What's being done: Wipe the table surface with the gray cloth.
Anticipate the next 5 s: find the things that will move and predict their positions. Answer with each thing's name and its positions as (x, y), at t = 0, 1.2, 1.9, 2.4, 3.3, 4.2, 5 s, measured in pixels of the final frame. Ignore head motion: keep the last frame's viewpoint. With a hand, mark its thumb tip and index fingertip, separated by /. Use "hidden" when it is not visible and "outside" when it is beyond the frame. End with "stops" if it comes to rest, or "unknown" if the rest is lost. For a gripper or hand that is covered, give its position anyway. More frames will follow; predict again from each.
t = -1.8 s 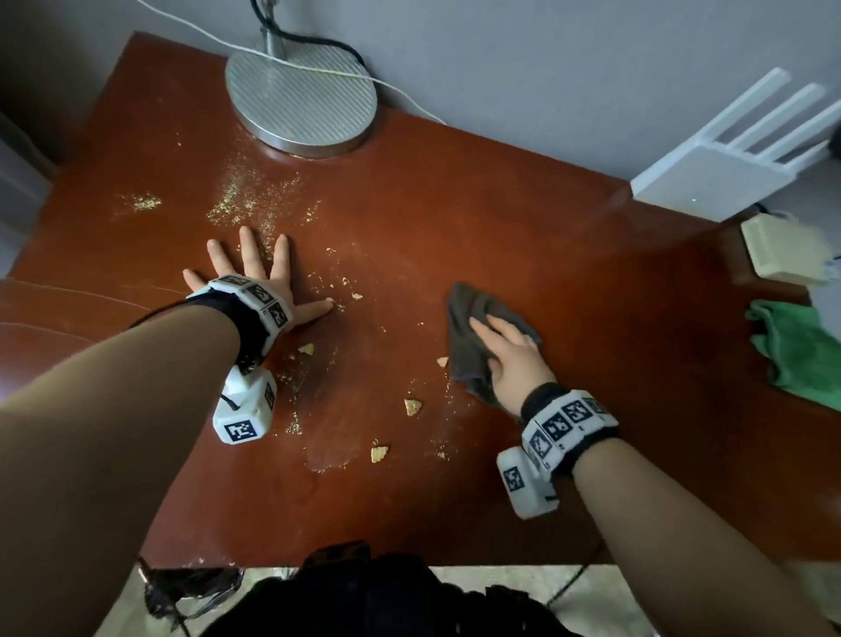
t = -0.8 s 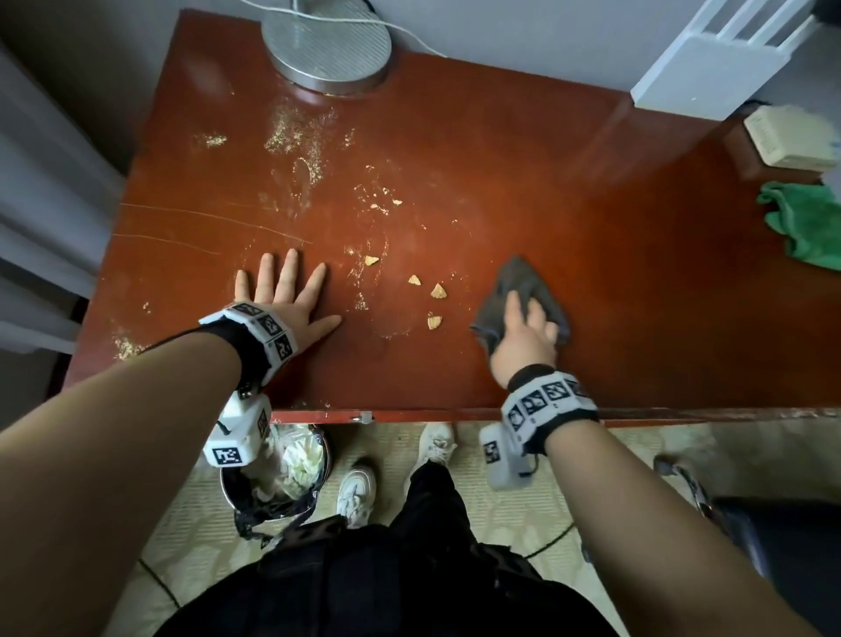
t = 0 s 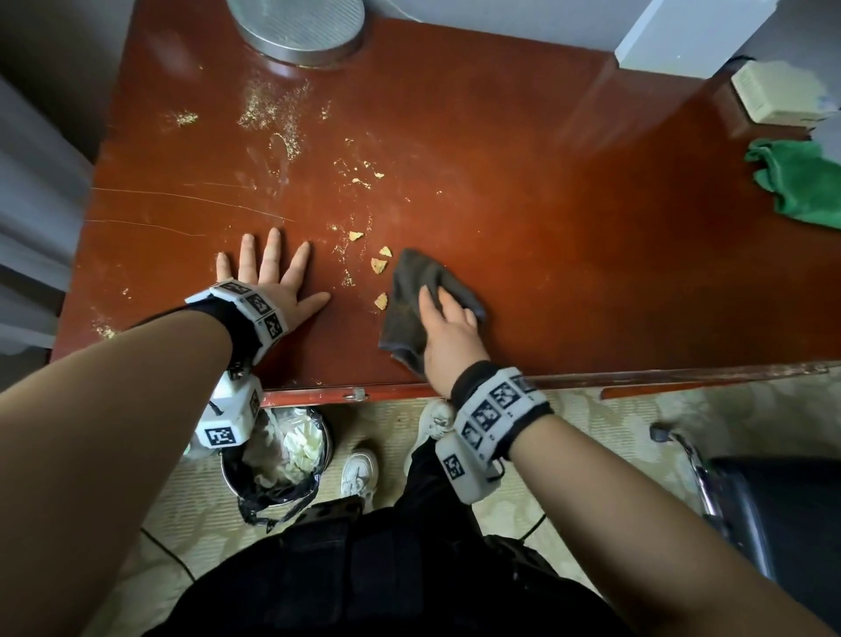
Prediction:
gray cloth: (423, 302) (445, 268) (416, 202) (376, 202) (395, 116) (314, 197) (459, 192)
left hand: (330, 292)/(304, 244) (342, 284)/(308, 231) (350, 282)/(303, 210) (347, 274)/(299, 202) (303, 264)/(228, 204) (291, 261)/(214, 196) (274, 285)/(222, 228)
right hand: (431, 345)/(426, 283) (465, 279)/(436, 247) (448, 195)/(410, 170) (408, 206)/(360, 196) (410, 118)/(396, 83) (350, 187)/(303, 184) (475, 199)/(467, 167)

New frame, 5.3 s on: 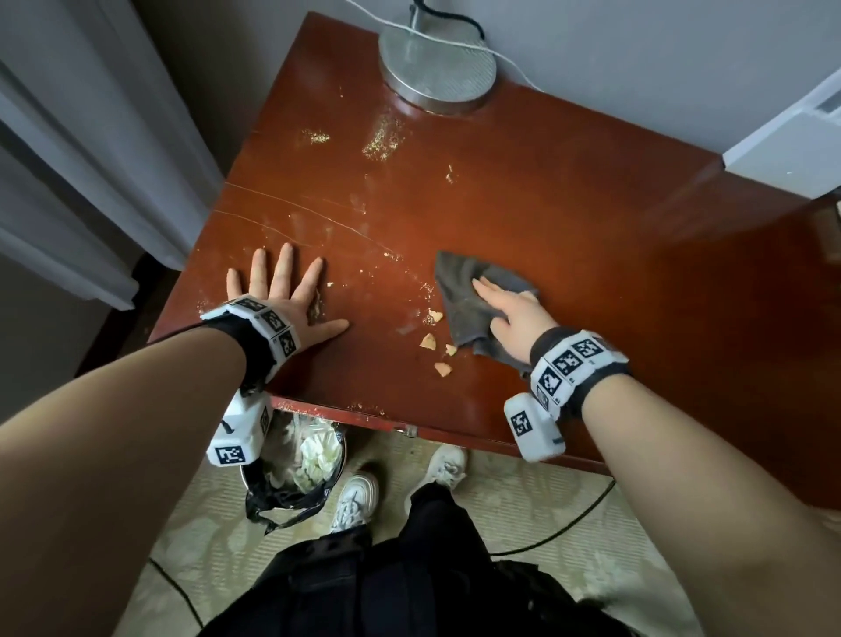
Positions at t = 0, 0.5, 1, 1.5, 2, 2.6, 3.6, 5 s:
gray cloth: (476, 302) (478, 181) (488, 256) (455, 321) (456, 357) (611, 360) (560, 269) (723, 345)
cracker piece: (435, 315) (404, 324) stops
cracker piece: (451, 349) (450, 349) (450, 349) (442, 369) (410, 370) (354, 367) stops
cracker piece: (443, 369) (437, 377) (437, 377) (436, 379) (403, 382) (351, 379) stops
left hand: (353, 322)/(319, 258) (352, 323)/(319, 257) (352, 322)/(319, 256) (355, 324)/(321, 257) (320, 365)/(292, 298) (346, 336)/(333, 273) (398, 287)/(377, 228) (442, 283)/(413, 228)
right hand: (499, 313)/(474, 278) (495, 188)/(485, 161) (514, 245)/(485, 222) (480, 326)/(460, 290) (464, 388)/(470, 337) (637, 377)/(646, 336) (578, 286)/(579, 251) (705, 371)/(734, 340)

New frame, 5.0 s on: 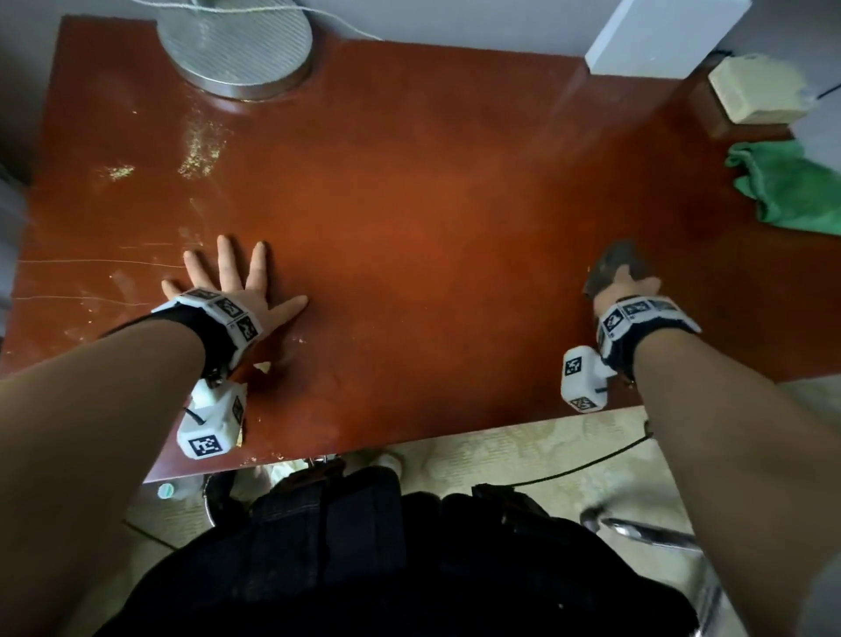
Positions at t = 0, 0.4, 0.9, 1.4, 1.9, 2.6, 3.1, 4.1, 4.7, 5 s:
gray cloth: (615, 267) (476, 274) (503, 210) (559, 195) (470, 215) (469, 282) (394, 330) (236, 421) (218, 376) (185, 421)
cracker piece: (263, 366) (263, 366) (263, 366) (263, 366) (263, 366) (263, 366) (263, 366) (263, 366) (263, 366) (209, 416)
cracker piece: (240, 411) (240, 411) (240, 411) (240, 411) (240, 411) (240, 411) (240, 411) (240, 411) (240, 411) (206, 440)
cracker piece: (244, 381) (244, 381) (244, 381) (244, 381) (244, 381) (244, 381) (244, 381) (244, 381) (244, 381) (189, 426)
cracker piece: (241, 421) (241, 421) (241, 421) (241, 421) (241, 421) (241, 421) (241, 421) (241, 421) (241, 421) (203, 447)
left hand: (310, 296)/(262, 244) (308, 302)/(261, 242) (313, 294)/(261, 243) (312, 295)/(260, 244) (311, 295)/(261, 243) (245, 339)/(218, 277) (132, 449)/(119, 371) (106, 488)/(98, 394) (107, 492)/(100, 392) (105, 509)/(97, 394)
right hand: (604, 298)/(626, 257) (503, 287)/(484, 253) (507, 251)/(498, 209) (535, 243)/(555, 195) (490, 244)/(480, 200) (471, 328)/(471, 277) (401, 367)/(414, 317) (236, 468)/(250, 409) (235, 417)/(227, 370) (211, 461)/(193, 412)

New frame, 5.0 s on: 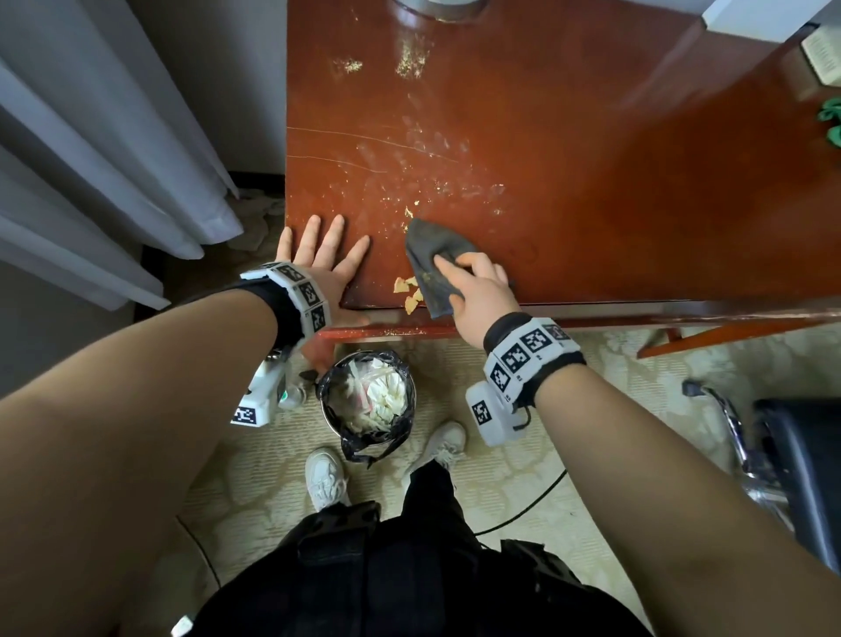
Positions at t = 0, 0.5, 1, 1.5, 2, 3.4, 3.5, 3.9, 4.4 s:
gray cloth: (436, 260) (429, 288) (418, 298) (511, 223) (573, 203) (504, 147) (481, 149) (426, 291) (408, 309)
cracker piece: (401, 285) (388, 301) hidden hidden hidden hidden hidden hidden hidden
left hand: (382, 319)/(364, 235) (363, 340)/(362, 235) (354, 342)/(362, 235) (370, 283)/(364, 234) (369, 280)/(365, 232) (378, 255)/(355, 209) (374, 258)/(353, 212) (347, 272)/(330, 224) (345, 272)/(334, 224)
right hand: (460, 291)/(437, 256) (462, 317)/(440, 273) (460, 323)/(422, 286) (513, 265)/(509, 226) (571, 225)/(578, 193) (515, 173)/(503, 143) (493, 184)/(472, 154) (467, 291)/(425, 272) (451, 324)/(414, 292)

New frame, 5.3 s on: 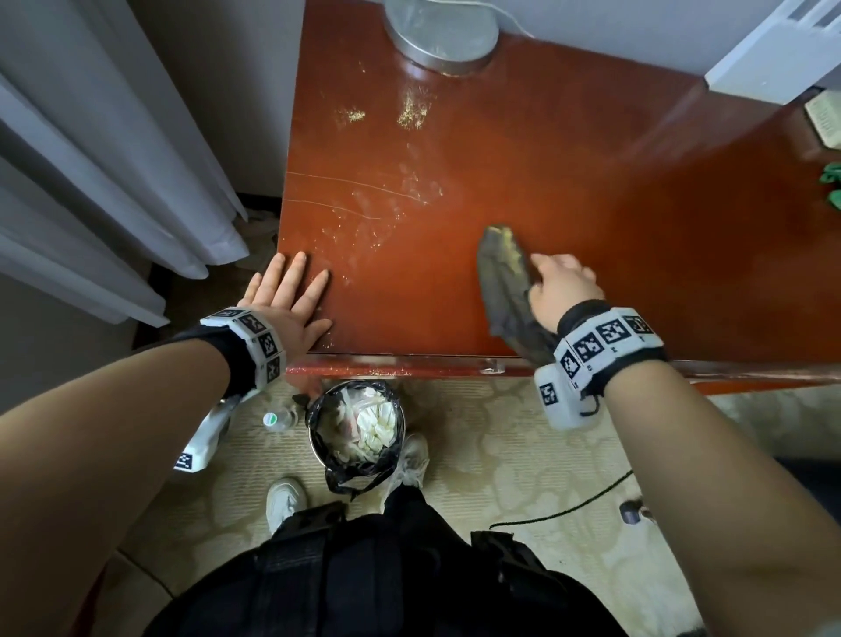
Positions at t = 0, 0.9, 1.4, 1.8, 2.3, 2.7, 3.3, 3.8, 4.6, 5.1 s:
gray cloth: (507, 289) (349, 320) (255, 372) (264, 263) (427, 203) (429, 220) (304, 268) (244, 343) (303, 294) (370, 310)
left hand: (332, 317)/(324, 269) (292, 359)/(256, 288) (215, 401)/(169, 335) (214, 403)/(171, 340) (316, 361)/(308, 299) (284, 385)/(292, 316) (253, 383)/(204, 318) (277, 406)/(243, 353) (304, 377)/(231, 293) (387, 344)/(355, 281)
right hand: (534, 280)/(530, 250) (395, 332)/(338, 307) (307, 377)/(252, 372) (295, 303)/(266, 280) (433, 242)/(415, 218) (445, 211)/(420, 188) (329, 255)/(287, 242) (323, 350)/(262, 362) (358, 301)/(315, 296) (463, 275)/(449, 285)

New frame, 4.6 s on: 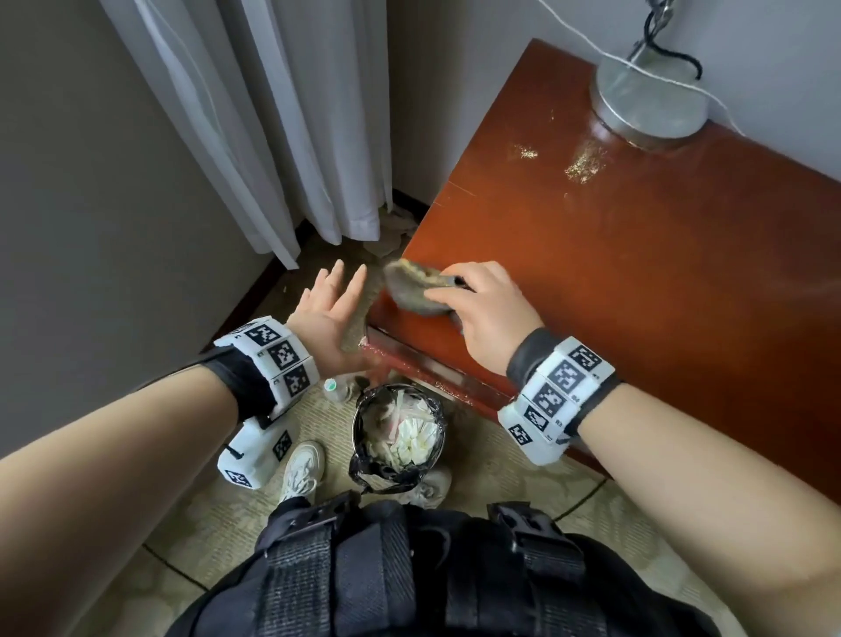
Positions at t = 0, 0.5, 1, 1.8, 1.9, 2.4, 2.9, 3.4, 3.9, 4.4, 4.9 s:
gray cloth: (417, 286) (465, 326) (457, 323) (512, 250) (531, 240) (598, 228) (486, 169) (536, 235) (503, 188) (498, 157) (502, 122)
left hand: (384, 357)/(361, 260) (467, 363)/(463, 294) (454, 368)/(463, 307) (509, 267)/(528, 213) (512, 255)/(551, 212) (602, 254)/(618, 201) (486, 170)/(490, 140) (518, 245)/(549, 210) (493, 190)/(502, 145) (488, 153)/(499, 112) (494, 144)/(502, 87)
right hand: (460, 313)/(425, 292) (570, 332)/(551, 336) (613, 334)/(592, 339) (628, 223)/(648, 200) (627, 223)/(647, 202) (630, 228)/(645, 202) (630, 226)/(645, 203) (629, 224)/(646, 202) (629, 224)/(646, 202) (636, 197)/(655, 179) (635, 196)/(655, 179)

